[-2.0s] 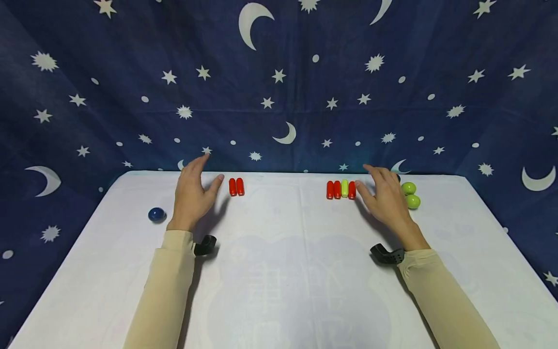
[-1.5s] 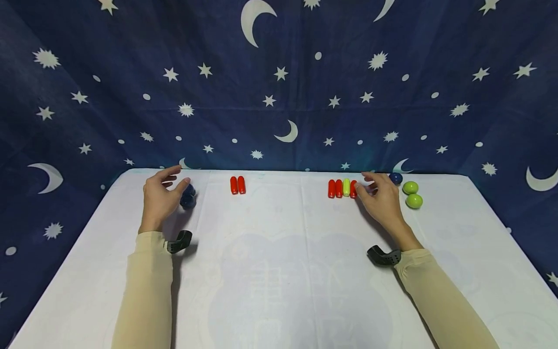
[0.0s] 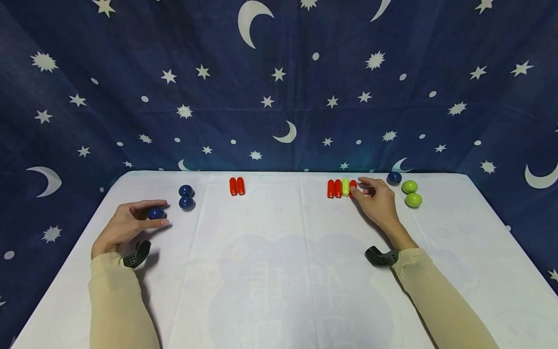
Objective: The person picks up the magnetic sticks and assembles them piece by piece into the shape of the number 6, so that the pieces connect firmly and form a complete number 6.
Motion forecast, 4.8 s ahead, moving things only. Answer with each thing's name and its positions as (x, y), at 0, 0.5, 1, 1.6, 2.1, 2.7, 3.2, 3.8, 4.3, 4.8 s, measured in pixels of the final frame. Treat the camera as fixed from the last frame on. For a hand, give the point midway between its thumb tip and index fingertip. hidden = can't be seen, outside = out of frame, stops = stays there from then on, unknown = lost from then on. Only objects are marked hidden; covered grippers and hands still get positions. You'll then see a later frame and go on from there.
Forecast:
dark blue magnetic ball: (157, 215) (157, 215) (155, 213) (156, 212) (156, 212) (175, 196) (230, 175) (276, 176) stops
left hand: (167, 215) (165, 215) (164, 213) (164, 212) (164, 213) (185, 197) (239, 175) (284, 175) stops

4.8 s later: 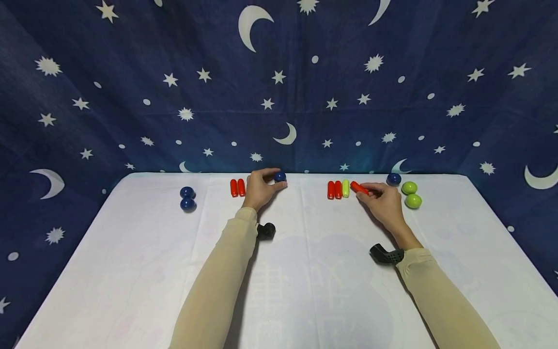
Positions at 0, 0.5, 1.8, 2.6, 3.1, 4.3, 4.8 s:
red magnetic stick: (360, 188) (339, 176) (296, 177) stops
right hand: (363, 190) (342, 178) (298, 177) (311, 172) (357, 172) (418, 202) (413, 198)

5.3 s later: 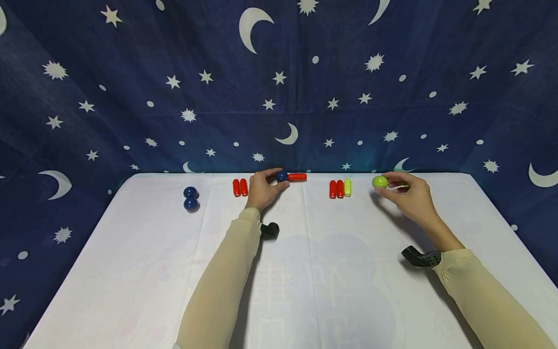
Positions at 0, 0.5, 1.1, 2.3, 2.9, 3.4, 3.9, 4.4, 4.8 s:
lime green magnetic ball: (380, 182) (339, 173) (315, 175) stops
left hand: (288, 177) (287, 177) (287, 176) (287, 176) (288, 177) (287, 176) (281, 174) (250, 172) (238, 184)
right hand: (384, 183) (341, 172) (316, 175) stops

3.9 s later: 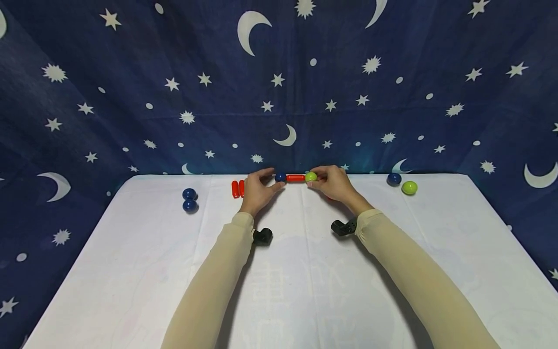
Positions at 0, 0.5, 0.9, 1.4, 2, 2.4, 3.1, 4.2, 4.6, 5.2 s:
red magnetic stick: (235, 189) (235, 189) (235, 189) (235, 189) (241, 184) (274, 190) (281, 190) stops
left hand: (280, 176) (248, 173) (237, 186) (238, 189) (244, 186) (277, 191) (285, 190) stops

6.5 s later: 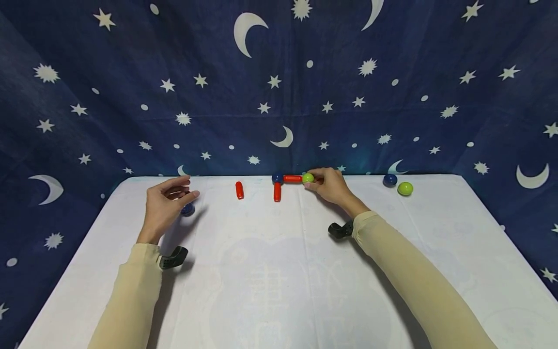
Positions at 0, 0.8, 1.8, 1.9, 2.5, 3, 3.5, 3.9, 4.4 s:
dark blue magnetic ball: (187, 209) (188, 208) (250, 209) (258, 209) (276, 204) stops
left hand: (195, 185) (187, 209) (252, 212) (260, 212) (279, 206) (280, 205) (279, 205) (280, 205) (274, 200)

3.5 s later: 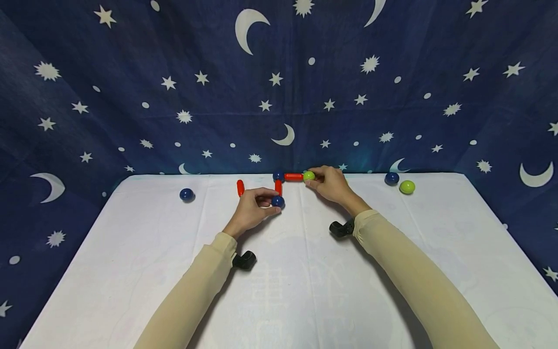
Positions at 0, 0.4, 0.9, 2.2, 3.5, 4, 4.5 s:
red magnetic stick: (241, 188) (241, 188) (241, 188) (243, 183) (279, 219) stops
left hand: (281, 203) (281, 204) (275, 199) (246, 183) (283, 216) stops

